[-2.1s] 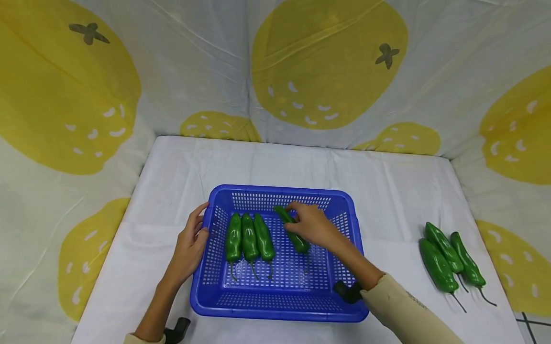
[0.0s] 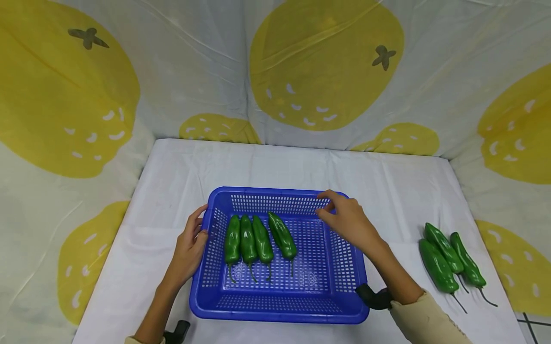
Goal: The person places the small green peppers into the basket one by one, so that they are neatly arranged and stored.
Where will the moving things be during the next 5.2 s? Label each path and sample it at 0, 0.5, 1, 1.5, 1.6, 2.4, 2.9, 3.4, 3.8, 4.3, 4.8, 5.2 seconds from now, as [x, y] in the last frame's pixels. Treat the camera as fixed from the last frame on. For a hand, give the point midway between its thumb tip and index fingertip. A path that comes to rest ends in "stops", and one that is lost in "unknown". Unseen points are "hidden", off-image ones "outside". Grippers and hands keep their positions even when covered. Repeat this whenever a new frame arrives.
small green pepper: [438, 267] [438, 267] [438, 267] [435, 268] [435, 268] [434, 272] [428, 258] [411, 241] [394, 230] [359, 224] [321, 230] [306, 235]
right hand: [323, 206] [376, 207] [418, 234] [437, 251] [437, 253] [442, 258] [435, 243] [415, 225] [395, 212] [358, 205] [316, 213] [301, 220]

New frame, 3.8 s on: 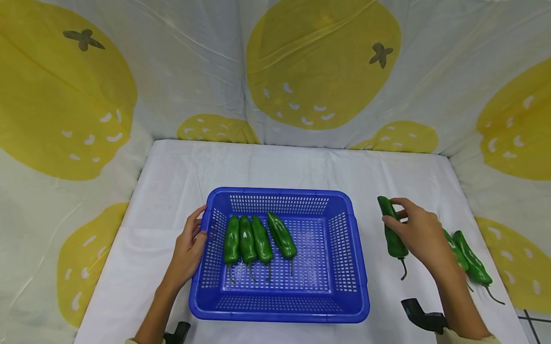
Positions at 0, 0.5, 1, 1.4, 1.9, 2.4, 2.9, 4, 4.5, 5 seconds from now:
small green pepper: [393, 228] [358, 223] [320, 229] [305, 234] [294, 239] stops
small green pepper: [455, 251] [455, 251] [455, 251] [455, 251] [455, 251] [455, 251] [455, 251] [444, 245] [443, 249] [440, 243]
right hand: [394, 210] [357, 204] [315, 212] [301, 220] [290, 224] [291, 221] [331, 203] [456, 233] [456, 243] [452, 236]

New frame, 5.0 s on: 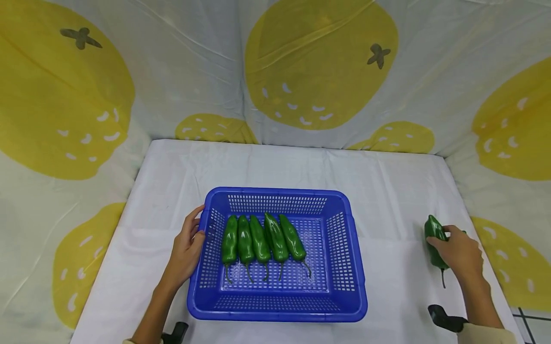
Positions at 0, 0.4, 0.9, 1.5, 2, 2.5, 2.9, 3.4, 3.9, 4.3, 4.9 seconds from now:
small green pepper: [437, 243] [426, 233] [404, 223] [366, 215] [340, 215] [316, 224] [305, 231] [305, 235] stops
right hand: [448, 235] [436, 225] [409, 214] [370, 203] [343, 203] [317, 213] [307, 223] [307, 224] [331, 209] [391, 202] [479, 237]

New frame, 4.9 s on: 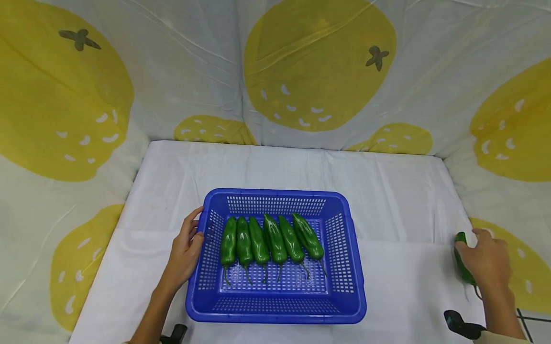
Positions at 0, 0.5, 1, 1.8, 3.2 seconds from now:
small green pepper: [464, 259] [466, 259] [465, 260] [445, 231] [353, 207]
right hand: [478, 238] [480, 254] [478, 255] [457, 226] [358, 200]

